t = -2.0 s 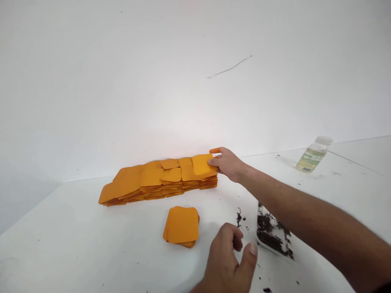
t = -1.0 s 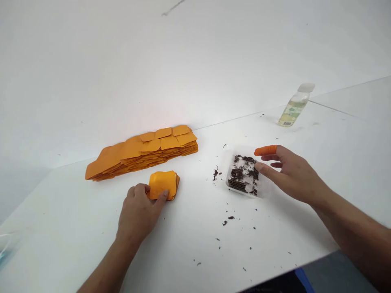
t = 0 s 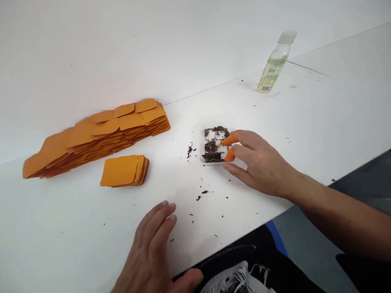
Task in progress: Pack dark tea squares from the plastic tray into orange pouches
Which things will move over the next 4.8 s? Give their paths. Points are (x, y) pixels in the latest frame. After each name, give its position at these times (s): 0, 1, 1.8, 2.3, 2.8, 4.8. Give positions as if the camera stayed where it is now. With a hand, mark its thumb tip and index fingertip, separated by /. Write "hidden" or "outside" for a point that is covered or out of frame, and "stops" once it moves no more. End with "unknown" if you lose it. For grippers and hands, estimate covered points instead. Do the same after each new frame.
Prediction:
clear plastic tray of tea squares: (216, 144) (253, 119) (246, 120) (248, 118) (251, 116) (257, 144)
right hand: (227, 165)/(230, 166) (253, 136)/(256, 137) (257, 137)/(259, 137) (255, 136)/(257, 139) (256, 136)/(258, 138) (282, 139)/(284, 129)

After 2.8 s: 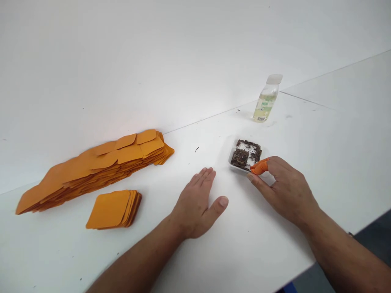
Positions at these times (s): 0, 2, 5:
clear plastic tray of tea squares: (246, 155) (257, 182) (279, 201)
right hand: (254, 173)/(256, 176) (283, 178)/(284, 167) (268, 259)/(266, 238)

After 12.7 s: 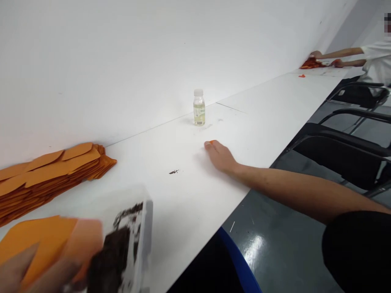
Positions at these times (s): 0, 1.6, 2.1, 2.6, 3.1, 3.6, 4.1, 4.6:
orange pouch: hidden outside (122, 209) (113, 188) (88, 228) (96, 201) (100, 205) (95, 192)
clear plastic tray of tea squares: hidden outside (162, 225) (139, 194) (116, 211) stops
right hand: (202, 143)/(203, 145) (297, 288)/outside (295, 124)/(239, 150) (164, 191)/(164, 176) (95, 213)/(126, 203) (97, 182)/(116, 161) (113, 178)/(119, 160) (103, 187)/(119, 164)

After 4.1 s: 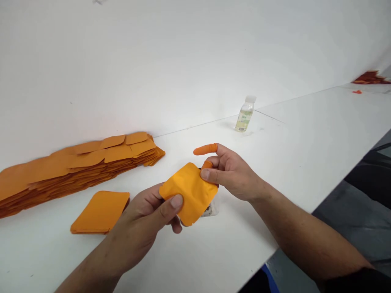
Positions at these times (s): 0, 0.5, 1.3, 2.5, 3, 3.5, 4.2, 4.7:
orange pouch: (188, 193) (182, 180) (165, 181) (194, 203) (203, 215) (195, 219) (158, 202) (160, 207)
left hand: (184, 196)/(186, 210) (187, 191)/(187, 203) (169, 179)/(170, 200) unknown
right hand: (200, 171)/(197, 154) (194, 178)/(195, 157) (195, 183)/(197, 153) (190, 207)/(199, 186) (201, 214)/(200, 200) (197, 211)/(189, 186) (192, 196)/(178, 168) (189, 197)/(168, 173)

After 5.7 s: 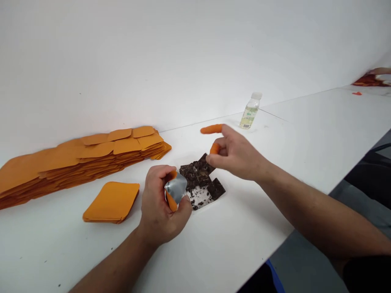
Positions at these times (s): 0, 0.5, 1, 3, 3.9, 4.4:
orange pouch: (175, 191) (180, 192) (185, 192) hidden (94, 142) (94, 142)
orange pouch: (111, 201) (111, 201) (111, 201) (111, 201) (111, 190) (187, 186)
dark tea square: (198, 171) (197, 181) (198, 179) hidden hidden hidden
right hand: (210, 160)/(203, 135) (206, 170)/(200, 146) (204, 167)/(201, 144) (208, 154)/(210, 140) (208, 156)/(209, 144) (198, 185)/(202, 181)

